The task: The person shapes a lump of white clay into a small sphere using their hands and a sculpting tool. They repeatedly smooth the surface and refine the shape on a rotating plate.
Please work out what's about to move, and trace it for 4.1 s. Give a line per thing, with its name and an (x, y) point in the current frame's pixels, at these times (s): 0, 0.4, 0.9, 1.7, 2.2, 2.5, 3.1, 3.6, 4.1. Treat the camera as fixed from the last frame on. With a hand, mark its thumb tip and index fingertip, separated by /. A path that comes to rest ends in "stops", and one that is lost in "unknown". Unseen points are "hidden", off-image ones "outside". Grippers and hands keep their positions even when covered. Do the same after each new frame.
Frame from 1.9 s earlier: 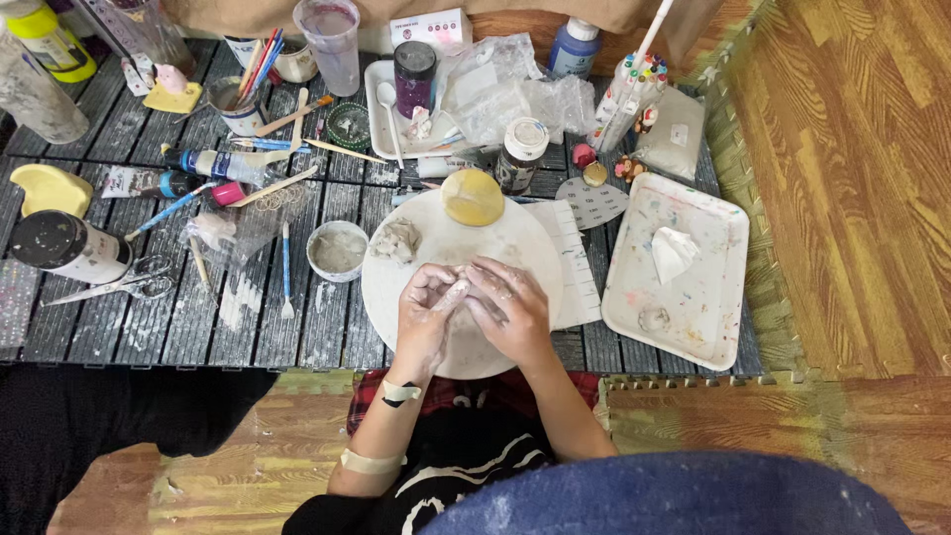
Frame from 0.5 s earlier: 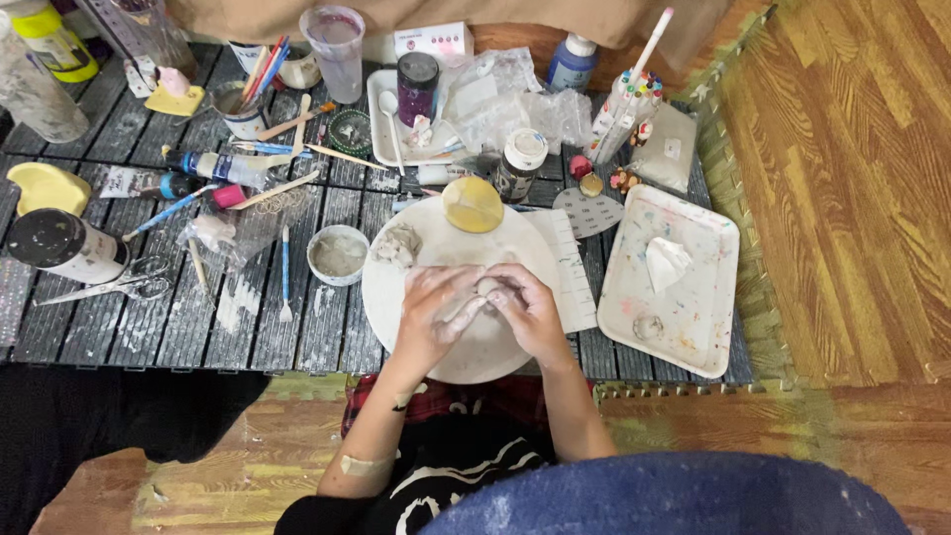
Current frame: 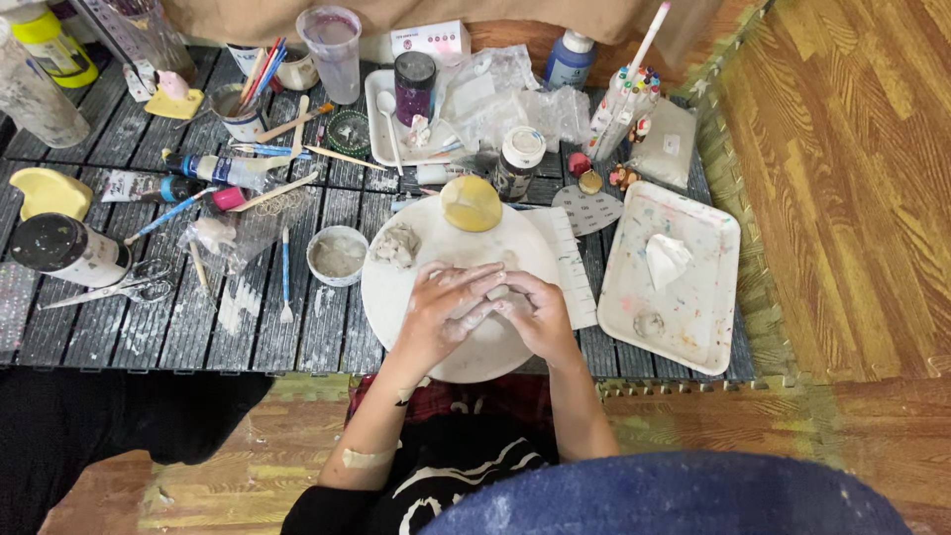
small clay piece: (496, 291) (496, 292) (495, 285) (475, 305) (506, 315) (509, 319) (518, 329) (494, 316) (470, 298)
left hand: (495, 309)/(501, 277) (500, 305)/(500, 281) (501, 298)/(474, 271) (442, 261)/(478, 241) (485, 310)/(499, 257) (464, 327)/(491, 246) (466, 329)/(502, 256) (468, 287)/(487, 221) (403, 249)/(463, 217)
right hand: (498, 304)/(493, 283) (499, 302)/(510, 256) (499, 300)/(502, 272) (468, 311)/(466, 267) (527, 292)/(507, 234) (477, 321)/(511, 247) (583, 321)/(588, 223) (535, 332)/(536, 244) (475, 306)/(480, 284)

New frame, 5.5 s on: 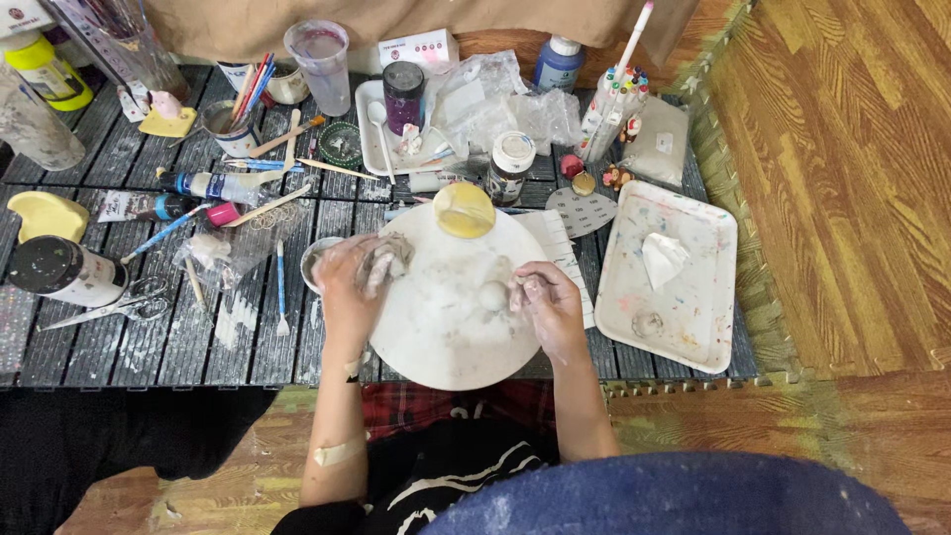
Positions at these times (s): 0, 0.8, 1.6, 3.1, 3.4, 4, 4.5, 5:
small clay piece: (516, 293) (526, 292) (511, 291) (496, 285) (498, 279) (504, 286) (533, 265) hidden
left hand: (392, 266)/(380, 242) (416, 272)/(394, 241) (506, 311)/(496, 277) (492, 290)/(493, 273) (493, 291)/(493, 275) (503, 294)/(497, 271) (510, 299)/(495, 259) (496, 308)/(502, 269)
right hand: (525, 279)/(517, 271) (547, 266)/(527, 265) (524, 277)/(503, 231) (507, 285)/(503, 267) (510, 285)/(509, 266) (511, 283)/(508, 274) (548, 267)/(545, 256) (538, 264)/(538, 245)

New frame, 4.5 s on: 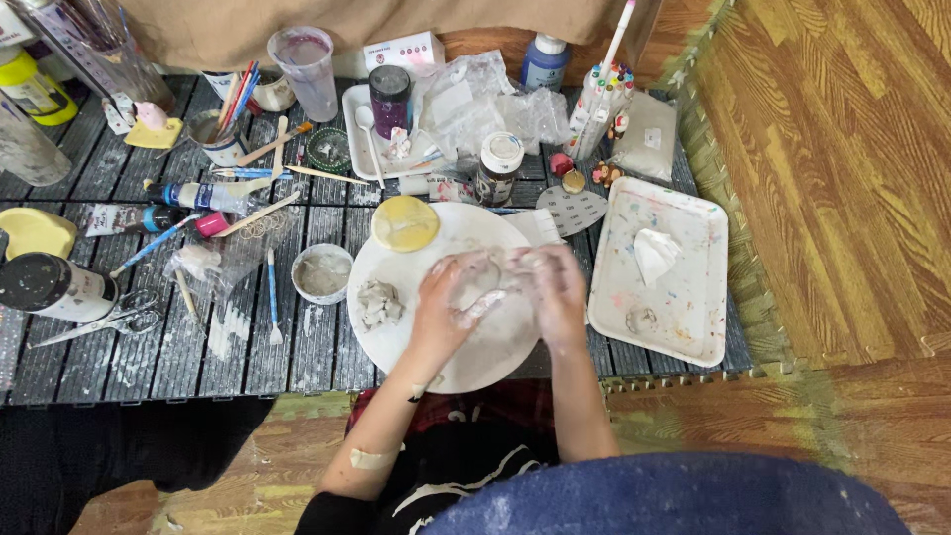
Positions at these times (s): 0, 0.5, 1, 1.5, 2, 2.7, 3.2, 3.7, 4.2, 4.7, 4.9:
smooth clay ball: hidden (484, 287) (430, 308) (422, 294) (435, 276) (463, 279) (468, 294) (468, 295) (466, 289) (459, 284) (460, 282)
left hand: (500, 298)/(484, 259) (487, 308)/(492, 269) (435, 328)/(432, 287) (442, 304)/(423, 267) (449, 292)/(414, 244) (471, 300)/(463, 257) (472, 308)/(467, 268) (470, 312)/(466, 271) (475, 318)/(462, 268) (464, 301)/(452, 257) (467, 302)/(453, 259)
right hand: (537, 265)/(534, 255) (528, 263)/(527, 244) (476, 287)/(470, 279) (483, 289)/(474, 292) (467, 288)/(465, 262) (503, 265)/(460, 257) (487, 285)/(460, 269) (482, 280)/(458, 270) (485, 280)/(464, 261) (469, 290)/(457, 263) (479, 285)/(454, 266)

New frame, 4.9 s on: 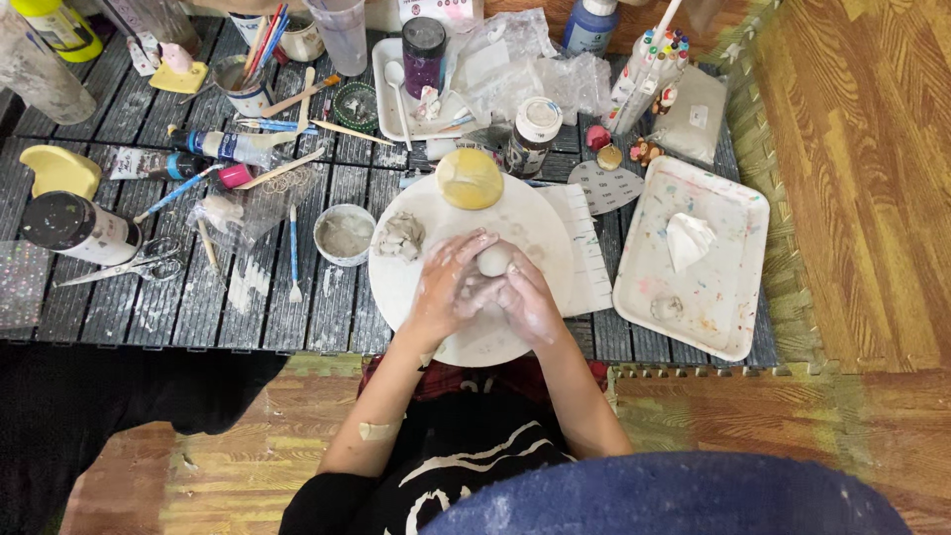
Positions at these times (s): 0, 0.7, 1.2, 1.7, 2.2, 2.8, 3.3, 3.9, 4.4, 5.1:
smooth clay ball: (492, 260) (491, 268) (493, 273) (491, 273) (489, 273) (491, 265) (492, 265) (460, 296) (475, 298) (475, 298)
blue sculpting tool with white tips: (293, 251) (293, 251) (293, 251) (293, 251) (293, 251) (293, 251) (293, 251) (293, 251) (288, 246) (525, 281)
left hand: (499, 283)/(489, 237) (499, 289)/(479, 235) (498, 296)/(493, 248) (498, 294)/(491, 250) (497, 295)/(486, 247) (500, 287)/(487, 244) (498, 289)/(489, 248) (464, 328)/(465, 289) (301, 269)/(280, 256) (484, 330)/(472, 279)
right hand: (511, 265)/(486, 242) (497, 281)/(494, 241) (505, 278)/(485, 251) (504, 278)/(485, 249) (488, 284)/(483, 254) (514, 261)/(495, 242) (512, 262)/(494, 242) (500, 291)/(502, 270) (513, 274)/(520, 263) (531, 265)/(518, 274)

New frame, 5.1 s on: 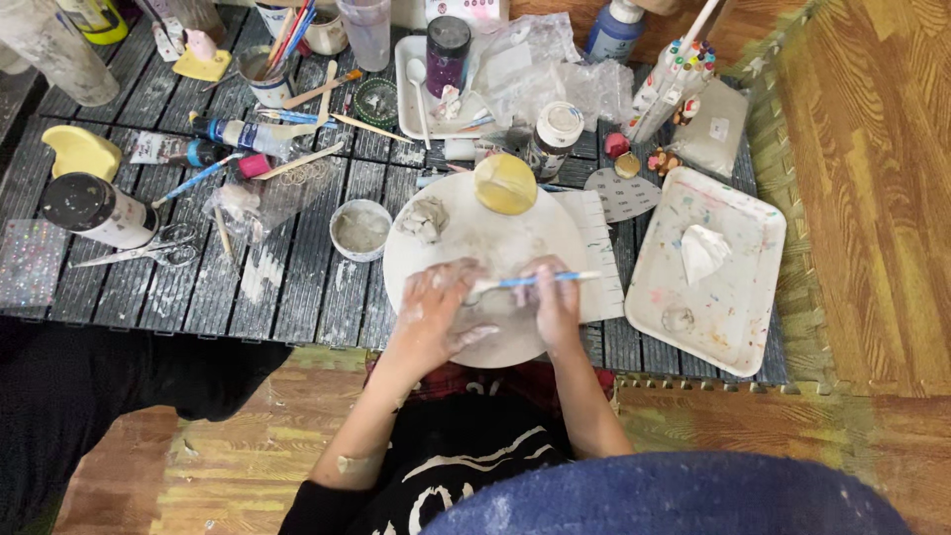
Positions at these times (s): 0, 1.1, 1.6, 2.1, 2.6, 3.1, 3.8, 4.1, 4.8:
blue sculpting tool with white tips: (535, 279) (569, 269) (540, 275) (534, 275) (536, 272) (546, 269) (537, 276) (537, 278) (542, 271)
left hand: (493, 327)/(483, 275) (500, 325)/(500, 275) (479, 287)/(477, 275) (470, 281)/(471, 270) (468, 281)/(466, 274) (465, 278)/(465, 271) (475, 284)/(475, 272) (469, 284)/(470, 273) (420, 249)/(410, 213)
right hand: (541, 264)/(528, 272) (550, 264)/(551, 255) (517, 279)/(515, 272) (513, 278)/(512, 272) (517, 276)/(516, 271) (529, 266)/(527, 272) (515, 276)/(521, 281) (513, 278)/(516, 282) (521, 273)/(525, 264)

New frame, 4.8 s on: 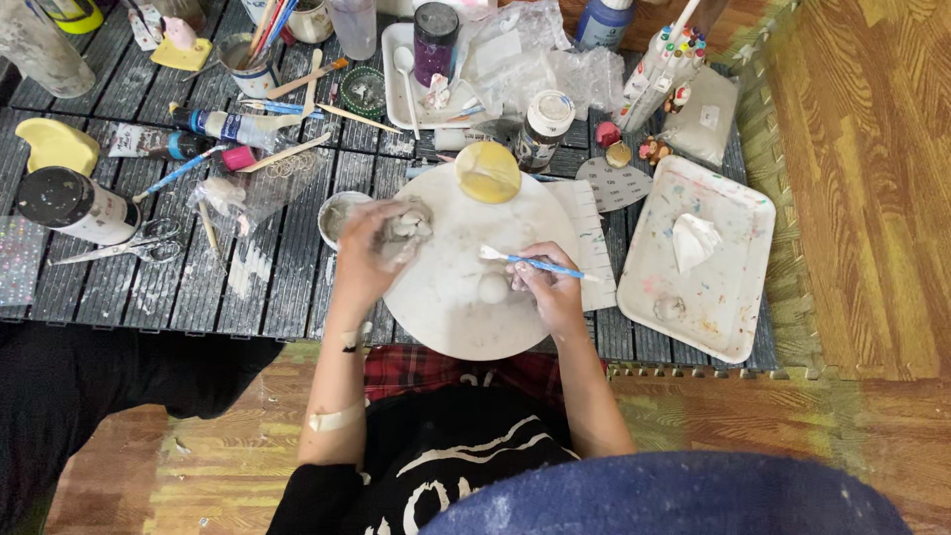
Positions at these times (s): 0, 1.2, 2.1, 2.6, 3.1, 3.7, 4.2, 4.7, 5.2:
smooth clay ball: (492, 288) (492, 288) (492, 288) (492, 288) (492, 288) (501, 297) (478, 272) (475, 251) (473, 253)
blue sculpting tool with white tips: (541, 265) (533, 266) (544, 257) (543, 254) (545, 253) (569, 229) (537, 232) (532, 216) (532, 216)
left hand: (418, 243)/(406, 207) (475, 269)/(472, 247) (437, 239)/(431, 231) (420, 244)/(395, 215) (411, 247)/(401, 223) (505, 318)/(511, 274) (496, 293)/(487, 247) (488, 265)/(475, 226) (484, 269)/(471, 233)
right hand: (520, 267)/(524, 257) (512, 269)/(513, 258) (525, 257)/(524, 249) (526, 255)/(526, 248) (525, 255)/(525, 246) (556, 228)/(554, 231) (512, 267)/(521, 253) (516, 248)/(525, 234) (514, 248)/(517, 234)

